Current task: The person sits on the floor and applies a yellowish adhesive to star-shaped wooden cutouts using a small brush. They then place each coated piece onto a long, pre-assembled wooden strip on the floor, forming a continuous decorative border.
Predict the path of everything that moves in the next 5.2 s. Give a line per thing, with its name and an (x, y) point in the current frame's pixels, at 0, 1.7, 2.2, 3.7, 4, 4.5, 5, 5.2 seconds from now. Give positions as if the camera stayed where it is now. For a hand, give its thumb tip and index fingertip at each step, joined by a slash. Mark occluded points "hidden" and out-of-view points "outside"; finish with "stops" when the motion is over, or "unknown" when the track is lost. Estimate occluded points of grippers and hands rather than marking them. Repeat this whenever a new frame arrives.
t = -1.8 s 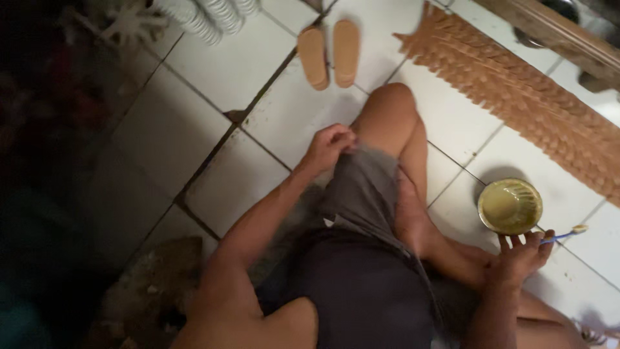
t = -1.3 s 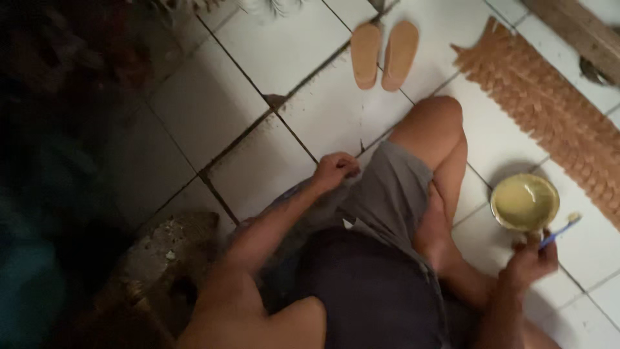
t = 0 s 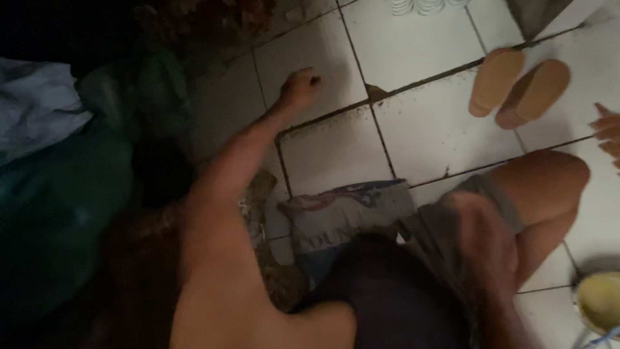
bundle of tan star-shaped cutouts: hidden hidden (434, 146) (546, 237) (601, 271) (589, 298) (563, 309) (565, 317)
right hand: (463, 214)/(460, 206) (317, 182)/(320, 158) (493, 165)/(494, 143) (590, 303)/(579, 289) outside outside (583, 344)/(602, 342) (591, 348)/(601, 347)

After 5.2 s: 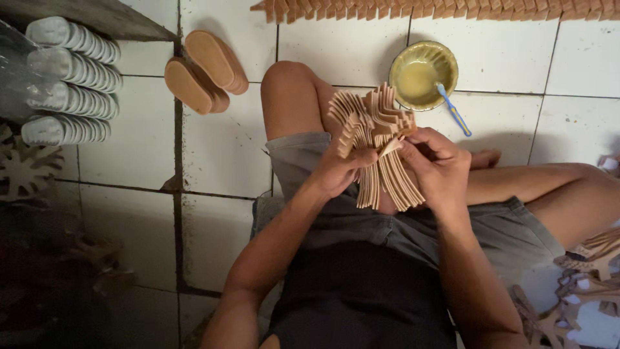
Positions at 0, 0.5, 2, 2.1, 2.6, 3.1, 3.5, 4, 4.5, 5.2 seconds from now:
bundle of tan star-shaped cutouts: (378, 143) (374, 145) (360, 150) (359, 150) (360, 143) (358, 142) (360, 140) stops
left hand: (373, 154)/(376, 126) (367, 149)/(374, 124) (356, 156)/(366, 138) (358, 154)/(367, 141) (359, 149)/(368, 129) (355, 147)/(364, 132) (357, 145)/(362, 126) (358, 141)/(363, 122) stops
right hand: (400, 143)/(403, 133) (417, 166)/(418, 147) (384, 183)/(387, 163) (386, 181)/(390, 162) (382, 185)/(385, 168) (388, 179)/(386, 168) (379, 182)/(387, 170) (377, 185)/(385, 165) (399, 181)/(395, 166) (378, 187)/(387, 174)

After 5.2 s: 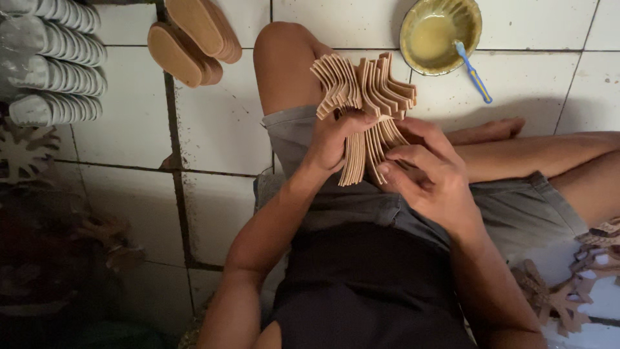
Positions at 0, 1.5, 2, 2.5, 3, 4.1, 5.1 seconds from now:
bundle of tan star-shaped cutouts: (366, 113) (373, 108) (375, 108) (376, 108) (372, 109) (377, 102) (377, 99)
left hand: (365, 117)/(368, 96) (371, 115)/(364, 82) (372, 116)/(362, 82) (374, 115)/(360, 81) (369, 115)/(358, 82) (371, 106)/(363, 75) (371, 106)/(360, 72)
right hand: (383, 168)/(393, 154) (385, 166)/(388, 147) (397, 162)/(389, 149) (373, 174)/(386, 151) (374, 173)/(383, 152) (388, 168)/(388, 145) (390, 167)/(388, 150)

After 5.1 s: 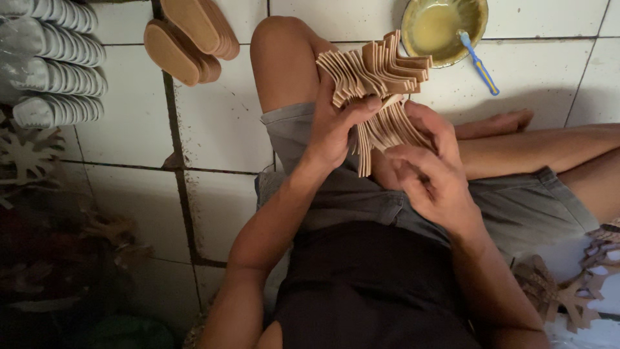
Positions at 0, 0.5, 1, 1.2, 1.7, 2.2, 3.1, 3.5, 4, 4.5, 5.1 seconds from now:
yellow-green glue bowl: (444, 27) (444, 27) (444, 27) (444, 27) (444, 27) (444, 27) (444, 27) (444, 27) (444, 27) (444, 27) (456, 0)
blue toothbrush: (479, 64) (479, 64) (479, 64) (479, 64) (479, 64) (479, 64) (479, 64) (479, 64) (479, 64) (479, 64) (495, 31)
bundle of tan star-shaped cutouts: (377, 97) (382, 98) (382, 96) (389, 94) (398, 88) (367, 65) (256, 117) (160, 202) hidden hidden hidden
left hand: (372, 104)/(360, 69) (376, 104)/(361, 69) (378, 102)/(362, 67) (384, 99)/(366, 62) (383, 96)/(375, 64) (373, 87)/(320, 52) (252, 129)/(259, 117) (159, 212)/(161, 207) (162, 186)/(164, 184) (356, 58)/(359, 59) (419, 2)/outside
right hand: (391, 166)/(389, 149) (373, 178)/(385, 153) (390, 166)/(394, 148) (392, 161)/(394, 146) (406, 155)/(405, 142) (370, 131)/(380, 63) (354, 109)/(344, 98) (355, 99)/(346, 96) (361, 102)/(362, 88) (466, 68)/(467, 65) (475, 61)/(512, 21)

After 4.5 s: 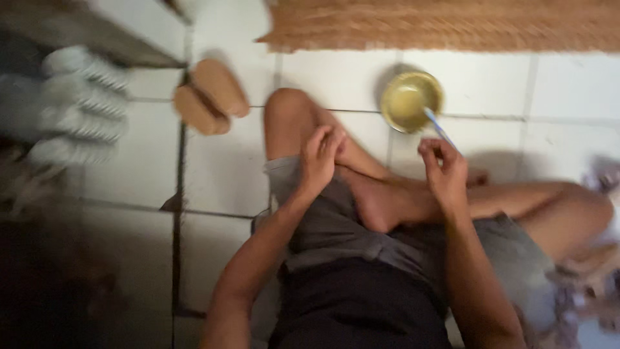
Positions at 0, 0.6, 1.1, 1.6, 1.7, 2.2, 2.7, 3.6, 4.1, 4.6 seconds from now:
yellow-green glue bowl: (412, 101) (416, 96) (410, 103) (549, 141) stops
blue toothbrush: (442, 132) (442, 121) (546, 139) hidden hidden hidden hidden hidden hidden (403, 196)
left hand: (337, 133)/(339, 133) (386, 95)/(386, 92) (385, 100)/(388, 99) (467, 123)/(474, 106) (436, 115)/(443, 100) (306, 114)/(305, 122) (270, 266)/(261, 274) (332, 116)/(329, 116) outside (472, 58)/(483, 44)
right hand: (425, 146)/(425, 144) (432, 141)/(456, 115) (512, 156)/(509, 149) outside (476, 226)/(479, 208) (410, 146)/(402, 134) (541, 85)/(522, 81) outside outside/(606, 343) (405, 194)/(402, 186)

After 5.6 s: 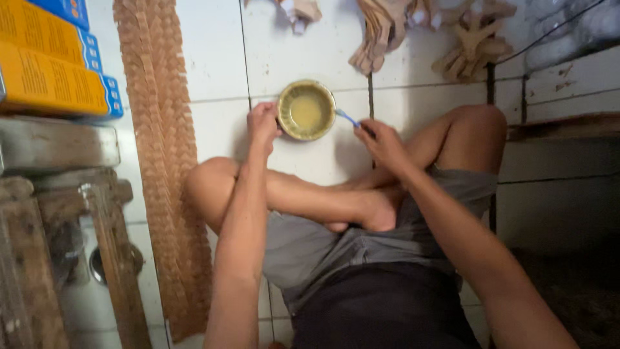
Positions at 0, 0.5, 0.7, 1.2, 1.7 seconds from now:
yellow-green glue bowl: (306, 110) (323, 101) (325, 99) (337, 85) (337, 85)
blue toothbrush: (353, 123) (364, 99) (363, 104) (367, 103) (391, 101)
left hand: (278, 105)/(281, 104) (287, 91)/(292, 92) (284, 90)/(286, 87) (259, 78)/(263, 80) (250, 47)/(258, 47)
right hand: (357, 131)/(361, 129) (363, 105)/(363, 105) (363, 112)/(362, 112) (368, 111)/(371, 106) (387, 76)/(394, 53)

